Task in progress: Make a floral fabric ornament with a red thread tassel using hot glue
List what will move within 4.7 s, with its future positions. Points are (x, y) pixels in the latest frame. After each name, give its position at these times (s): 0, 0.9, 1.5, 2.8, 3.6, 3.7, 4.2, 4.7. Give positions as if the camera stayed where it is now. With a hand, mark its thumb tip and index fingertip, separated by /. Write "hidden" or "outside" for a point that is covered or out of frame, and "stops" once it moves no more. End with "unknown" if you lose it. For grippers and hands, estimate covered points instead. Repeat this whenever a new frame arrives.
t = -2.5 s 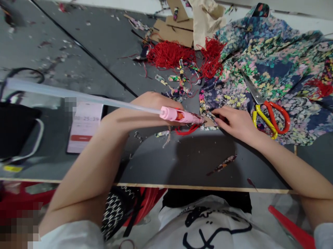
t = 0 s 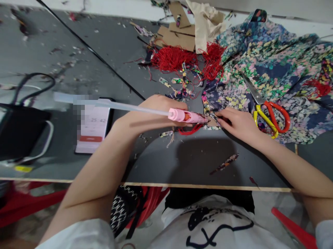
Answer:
left hand: (188, 122)/(175, 120) (195, 118)/(171, 117) (190, 119)/(170, 118) (195, 117)/(171, 117) (192, 121)/(172, 119) (193, 121)/(172, 119) (190, 122)/(175, 121) (188, 122)/(172, 118)

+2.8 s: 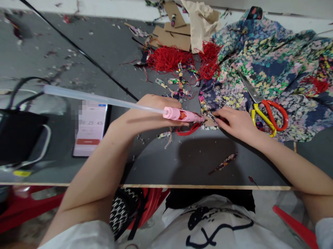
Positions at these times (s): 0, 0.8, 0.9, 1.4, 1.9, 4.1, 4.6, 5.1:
pink hot glue gun: (182, 116) (181, 115) (181, 115) (181, 116) (180, 115) (157, 84) (146, 78) (147, 79)
left hand: (191, 118)/(168, 118) (189, 121)/(169, 120) (190, 121)/(168, 120) (187, 123)/(172, 121) (185, 122)/(169, 119) (162, 94)/(154, 95) (149, 64)/(141, 71) (147, 66)/(139, 73)

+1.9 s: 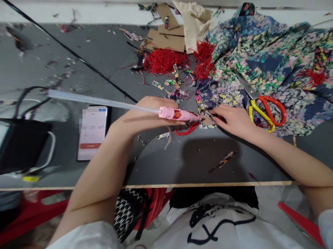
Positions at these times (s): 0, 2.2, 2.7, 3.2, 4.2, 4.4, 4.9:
pink hot glue gun: (177, 115) (153, 86) (142, 81) (143, 82) (140, 83) stops
small red thread bundle: (187, 132) (187, 132) (187, 132) (187, 132) (194, 126) (197, 124) (199, 122)
left hand: (183, 122)/(167, 120) (159, 95)/(151, 97) (144, 67)/(137, 74) (143, 69)/(135, 77) (194, 124)/(192, 127) (198, 122)/(198, 124) (200, 120)/(203, 121)

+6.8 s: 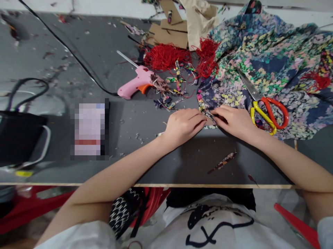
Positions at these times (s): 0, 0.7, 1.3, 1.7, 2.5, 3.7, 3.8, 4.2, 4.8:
small red thread bundle: (200, 124) (204, 120) (201, 123) (202, 121) (202, 121) (204, 119) stops
left hand: (205, 120)/(204, 120) (203, 124)/(204, 122) (206, 121)/(205, 120) (205, 121)/(204, 118) (205, 120)/(203, 119) (205, 133)/(205, 131) (205, 132)/(206, 130) stops

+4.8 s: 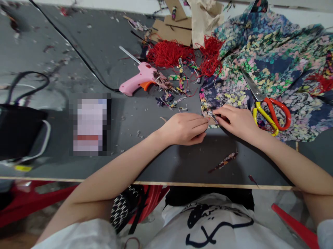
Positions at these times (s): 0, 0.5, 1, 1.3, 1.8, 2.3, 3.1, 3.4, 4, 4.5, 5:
small red thread bundle: (208, 118) (207, 118) (207, 118) (208, 118) hidden hidden (200, 118) (204, 119) stops
left hand: (205, 131)/(209, 128) (206, 126)/(208, 126) (206, 129)/(205, 130) (207, 123)/(206, 120) (209, 120)/(205, 118) (209, 119)/(205, 119) (190, 117)/(188, 118) (204, 119)/(202, 118) (209, 118)/(206, 119) stops

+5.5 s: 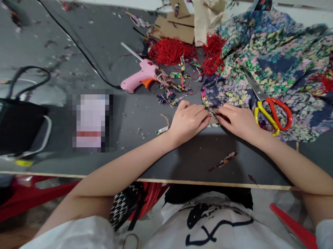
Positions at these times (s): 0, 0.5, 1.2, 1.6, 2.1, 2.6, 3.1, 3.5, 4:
left hand: (209, 116)/(206, 117) (210, 116)/(207, 118) (205, 120)/(207, 119) (206, 123)/(208, 119) (207, 124)/(208, 121) (206, 122)/(205, 122) (205, 122)/(206, 122) stops

